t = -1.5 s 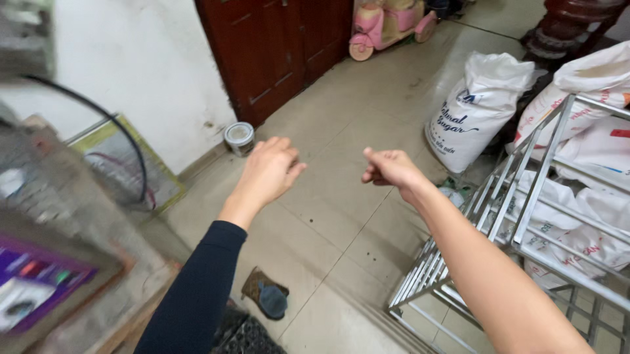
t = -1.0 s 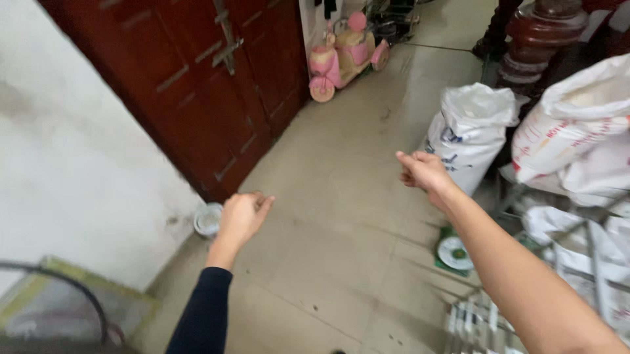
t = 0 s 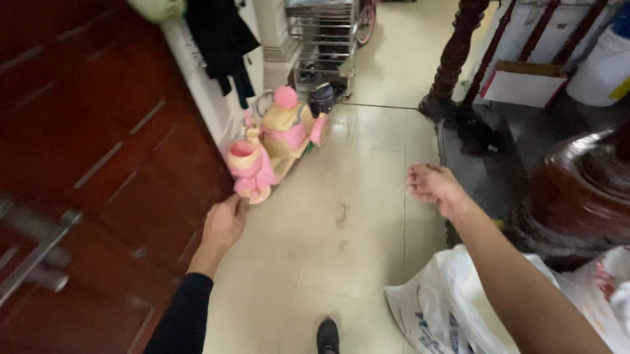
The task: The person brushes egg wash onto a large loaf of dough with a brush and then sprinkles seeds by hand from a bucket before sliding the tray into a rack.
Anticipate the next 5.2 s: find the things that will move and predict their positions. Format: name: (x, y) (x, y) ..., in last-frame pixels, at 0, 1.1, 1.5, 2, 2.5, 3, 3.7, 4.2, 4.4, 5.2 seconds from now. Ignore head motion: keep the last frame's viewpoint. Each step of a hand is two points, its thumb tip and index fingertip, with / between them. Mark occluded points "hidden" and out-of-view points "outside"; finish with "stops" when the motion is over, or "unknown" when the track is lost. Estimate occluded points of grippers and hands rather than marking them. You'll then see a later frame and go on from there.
left hand: (247, 199)/(242, 204) (244, 78)/(244, 79) (278, 15)/(279, 18) outside outside outside outside outside outside outside
right hand: (416, 166)/(412, 174) (367, 64)/(364, 74) outside/(355, 8) outside outside outside outside outside outside outside

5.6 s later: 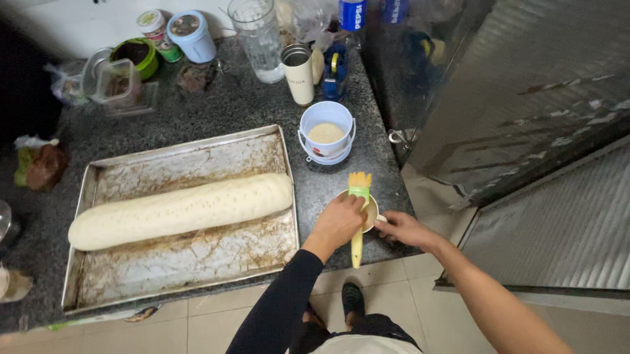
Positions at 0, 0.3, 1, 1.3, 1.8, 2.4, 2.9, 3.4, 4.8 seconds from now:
yellow and green pastry brush: (358, 216) (344, 204) (264, 189) (259, 190) (235, 160) (249, 183) (223, 195) (206, 199) (267, 189)
cream cup of egg wash: (360, 211) (355, 216) (284, 208) (272, 201) (313, 189) (348, 166) (344, 164) (346, 161) (340, 174)
left hand: (357, 221)/(357, 220) (344, 203)/(352, 189) (256, 198)/(250, 202) (244, 191)/(236, 194) (224, 147)/(228, 148) (244, 166)/(241, 176) (225, 177)/(223, 184) (206, 186)/(205, 195) (244, 194)/(243, 185)
right hand: (376, 223)/(375, 227) (376, 223)/(372, 232) (305, 214)/(310, 227) (296, 209)/(301, 221) (336, 199)/(335, 207) (373, 179)/(370, 193) (370, 175)/(367, 188) (370, 172)/(368, 185) (365, 184)/(364, 197)

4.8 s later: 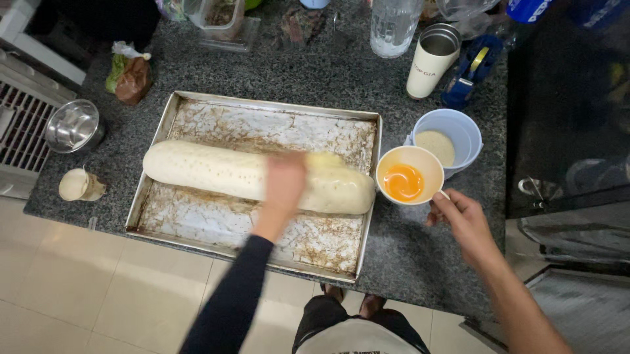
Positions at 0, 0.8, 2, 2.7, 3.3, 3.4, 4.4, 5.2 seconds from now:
yellow and green pastry brush: (315, 160) (320, 158) (327, 162) (294, 161) (362, 221) (374, 205) (372, 186) (284, 162)
cream cup of egg wash: (409, 175) (401, 188) (397, 188) (447, 182) (453, 183) (452, 182) (450, 176) (443, 173)
left hand: (298, 170)/(299, 160) (336, 162)/(336, 159) (345, 161)/(343, 165) (302, 161)/(301, 152) (352, 227)/(365, 218) (364, 208)/(370, 201) (377, 186)/(377, 181) (290, 163)/(292, 164)
right hand: (438, 196)/(431, 208) (432, 204)/(428, 217) (431, 202)/(424, 215) (478, 206)/(469, 220) (481, 209)/(471, 224) (481, 208)/(471, 222) (478, 202)/(472, 215) (475, 196)/(467, 210)

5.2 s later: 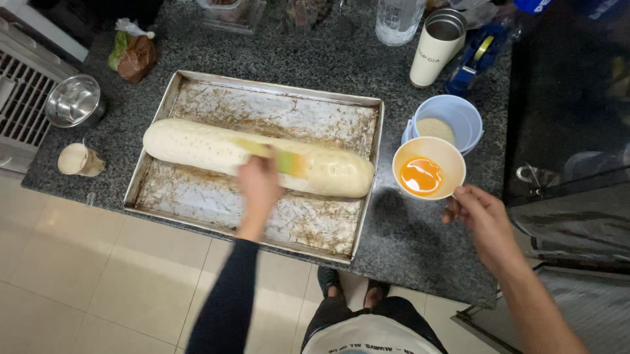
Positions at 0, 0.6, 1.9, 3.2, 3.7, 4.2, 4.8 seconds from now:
yellow and green pastry brush: (271, 154) (232, 143) (245, 150) (361, 156) (359, 175) (326, 183) (374, 216)
cream cup of egg wash: (428, 168) (426, 167) (435, 167) (380, 187) (371, 189) (414, 175) (423, 172)
left hand: (277, 156)/(279, 157) (243, 141)/(242, 147) (252, 155)/(251, 146) (374, 167)/(367, 167) (361, 184)/(359, 169) (335, 182)/(335, 175) (369, 222)/(375, 210)
right hand: (458, 191)/(450, 204) (455, 189)/(448, 200) (464, 189)/(457, 203) (411, 205)/(408, 221) (400, 206)/(399, 223) (444, 196)/(436, 206) (454, 194)/(448, 204)

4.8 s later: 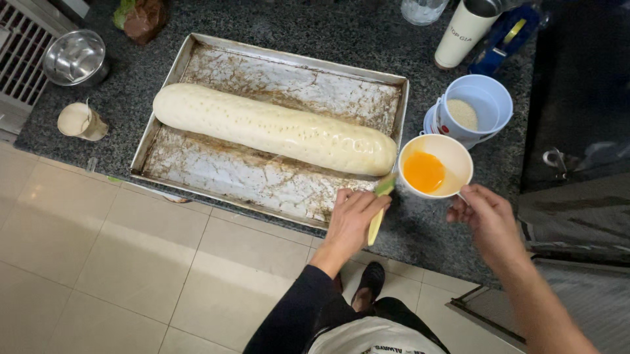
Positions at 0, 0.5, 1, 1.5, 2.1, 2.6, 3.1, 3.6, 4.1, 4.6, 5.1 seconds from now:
yellow and green pastry brush: (380, 206) (366, 205) (365, 208) (347, 185) (379, 193) (324, 155) (239, 144) (234, 164) (244, 155) (260, 140) (292, 146)
cream cup of egg wash: (435, 166) (437, 171) (435, 174) (435, 175) (436, 172) (443, 171) (444, 174) (429, 163) (429, 163) (406, 156) (381, 134)
left hand: (375, 212)/(382, 200) (357, 216)/(368, 202) (354, 215)/(361, 205) (336, 193)/(342, 176) (362, 197)/(382, 186) (320, 161)/(323, 151) (246, 149)/(249, 143) (256, 167)/(255, 159) (256, 156)/(256, 151) (267, 141)/(268, 142) (291, 151)/(295, 142)
right hand: (465, 191)/(457, 200) (467, 195)/(458, 203) (464, 198)/(456, 211) (462, 199)/(453, 208) (463, 197)/(453, 205) (469, 195)/(460, 209) (470, 198)/(459, 210) (457, 187)/(447, 197) (456, 185)/(447, 196) (435, 178)/(428, 191) (405, 153)/(399, 167)

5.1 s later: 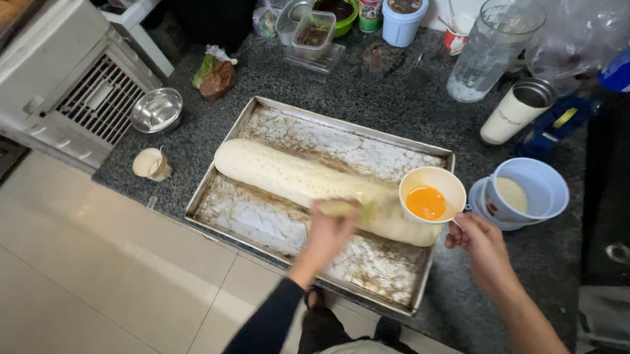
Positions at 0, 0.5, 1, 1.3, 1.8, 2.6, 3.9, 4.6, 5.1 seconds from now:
yellow and green pastry brush: (346, 209) (232, 102) (271, 116) (275, 122) (276, 103) (248, 135) (255, 137) (256, 125) (324, 152)
cream cup of egg wash: (432, 196) (363, 172) (301, 159) (307, 161) (363, 163) (357, 162) (393, 168) (405, 175) (413, 177)
left hand: (346, 213)/(349, 206) (245, 105)/(248, 104) (276, 123)/(273, 125) (283, 127)/(276, 127) (287, 106)/(288, 111) (250, 133)/(246, 136) (261, 135)/(257, 140) (268, 130)/(264, 132) (327, 151)/(325, 156)
right hand: (459, 215)/(453, 229) (385, 191)/(379, 206) (324, 176)/(324, 194) (329, 177)/(331, 194) (387, 183)/(381, 197) (379, 181)/(374, 193) (412, 190)/(405, 199) (425, 197)/(418, 205) (433, 198)/(425, 208)

